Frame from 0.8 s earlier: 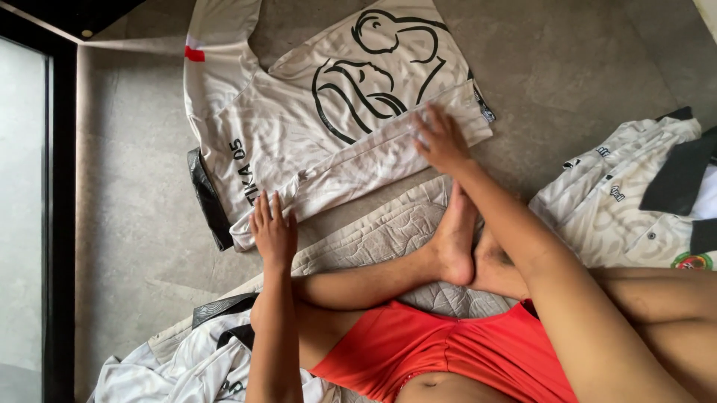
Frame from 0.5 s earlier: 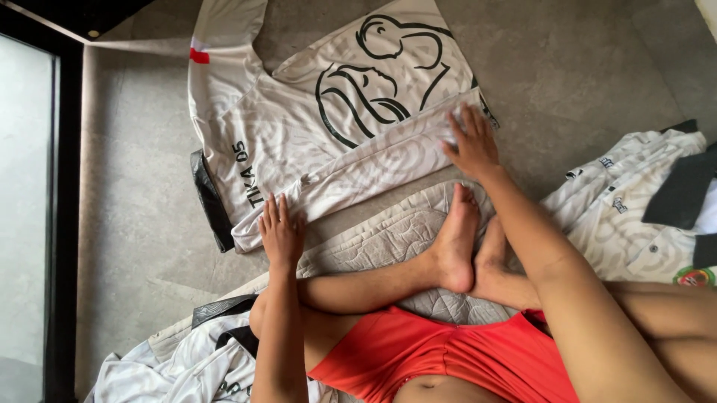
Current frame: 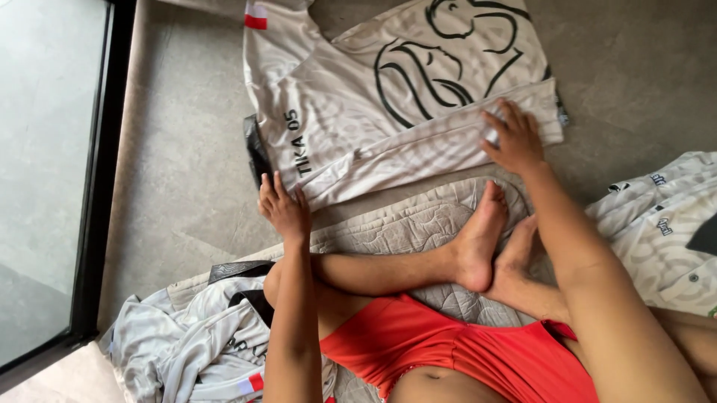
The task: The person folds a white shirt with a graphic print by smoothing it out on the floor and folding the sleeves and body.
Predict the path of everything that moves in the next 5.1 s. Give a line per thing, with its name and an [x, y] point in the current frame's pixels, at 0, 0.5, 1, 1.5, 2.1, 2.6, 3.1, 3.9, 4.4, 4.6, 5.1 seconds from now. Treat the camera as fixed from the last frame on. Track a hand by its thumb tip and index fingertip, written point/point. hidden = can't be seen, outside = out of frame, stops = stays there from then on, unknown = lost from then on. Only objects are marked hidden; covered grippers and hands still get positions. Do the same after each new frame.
white long-sleeved shirt with black graphic print: [392, 98] [419, 97] [404, 103] [402, 104] [396, 107] [380, 98] [377, 99] [384, 98] [385, 97] [393, 103] [386, 107]
left hand: [298, 188]/[276, 175] [282, 188]/[284, 192] [295, 184]/[279, 174] [348, 202]/[333, 181] [298, 121]/[283, 105] [305, 123]/[285, 98] [294, 98]/[278, 80] [309, 97]/[292, 86] [310, 107]/[297, 92] [308, 107]/[296, 91] [325, 174]/[319, 161]
right hand: [483, 141]/[483, 112] [450, 150]/[448, 119] [436, 158]/[433, 129] [423, 173]/[418, 143] [385, 132]/[379, 100] [293, 84]/[279, 59] [304, 14]/outside [322, 18]/[322, 12] [317, 98]/[331, 87] [333, 141]/[336, 126] [358, 164]/[352, 147]

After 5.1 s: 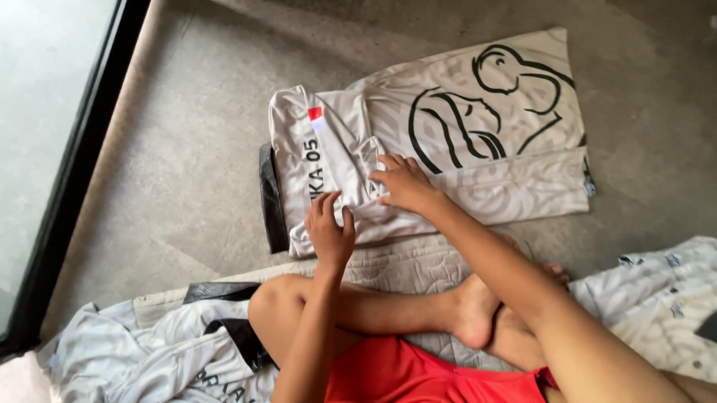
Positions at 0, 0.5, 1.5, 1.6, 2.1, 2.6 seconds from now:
white long-sleeved shirt with black graphic print: [419, 146] [423, 159] [438, 150] [438, 141] [435, 131] [444, 131]
left hand: [344, 205]/[341, 190] [350, 214]/[352, 216] [383, 135]/[375, 106] [379, 128]/[369, 95] [397, 108]/[379, 79] [441, 116]/[441, 93]
right hand: [378, 199]/[374, 179] [363, 279]/[370, 273] [400, 122]/[397, 98] [400, 111]/[395, 84] [443, 84]/[449, 52] [540, 54]/[553, 27]

